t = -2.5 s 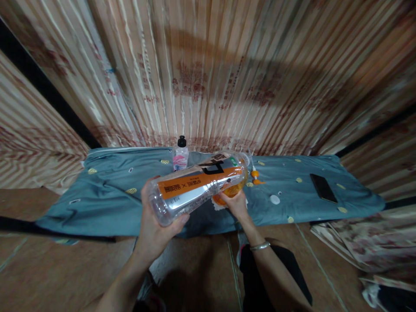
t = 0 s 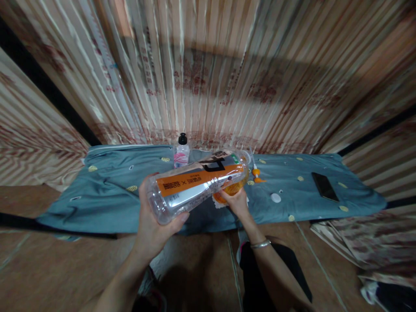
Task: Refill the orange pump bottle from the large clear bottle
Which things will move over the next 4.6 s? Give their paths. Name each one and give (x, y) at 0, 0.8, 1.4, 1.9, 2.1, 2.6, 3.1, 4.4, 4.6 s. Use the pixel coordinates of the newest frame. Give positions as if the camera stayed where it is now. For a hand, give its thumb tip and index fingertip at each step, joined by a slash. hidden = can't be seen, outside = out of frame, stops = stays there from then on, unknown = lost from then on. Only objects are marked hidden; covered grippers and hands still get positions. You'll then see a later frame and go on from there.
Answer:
left hand: (189, 209)/(159, 177) (190, 208)/(160, 177) (190, 217)/(157, 175) (187, 217)/(156, 175) (188, 219)/(157, 176) (190, 217)/(159, 176) stops

